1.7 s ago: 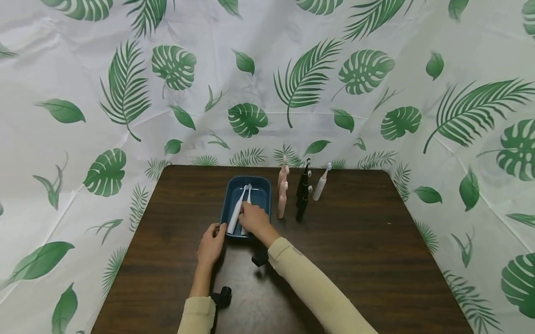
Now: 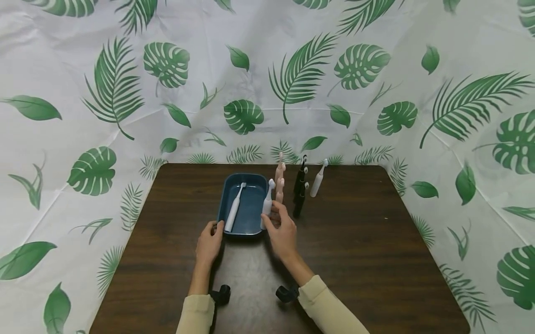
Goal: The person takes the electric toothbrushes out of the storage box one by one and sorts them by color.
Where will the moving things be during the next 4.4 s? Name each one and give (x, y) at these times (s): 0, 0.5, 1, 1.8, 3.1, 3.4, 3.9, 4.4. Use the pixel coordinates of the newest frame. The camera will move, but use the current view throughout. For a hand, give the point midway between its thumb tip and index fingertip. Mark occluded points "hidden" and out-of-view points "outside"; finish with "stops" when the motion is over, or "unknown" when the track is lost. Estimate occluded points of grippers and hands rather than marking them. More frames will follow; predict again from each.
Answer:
white electric toothbrush: (267, 205) (298, 213) (320, 206) (323, 192) stops
right hand: (268, 209) (298, 215) (320, 207) (323, 196) (323, 214) (313, 218) (281, 214) (258, 205)

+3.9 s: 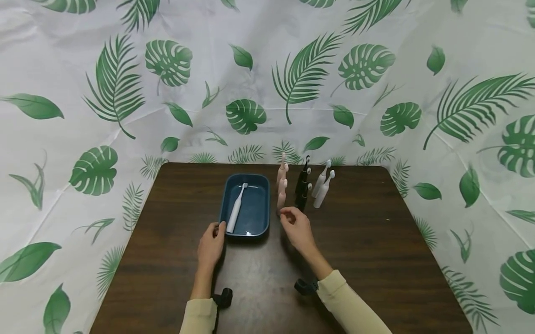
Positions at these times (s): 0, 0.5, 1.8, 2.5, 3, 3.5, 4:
right hand: (283, 214) (261, 205) (240, 209) (236, 218) (234, 219) (235, 212) (238, 205)

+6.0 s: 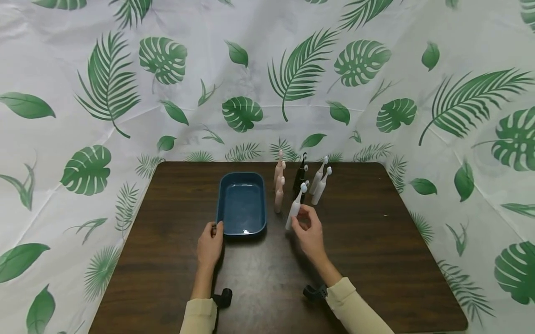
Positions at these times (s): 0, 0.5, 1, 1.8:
white electric toothbrush: (294, 209) (317, 206) (319, 204) (321, 201)
right hand: (297, 212) (318, 210) (322, 208) (323, 204)

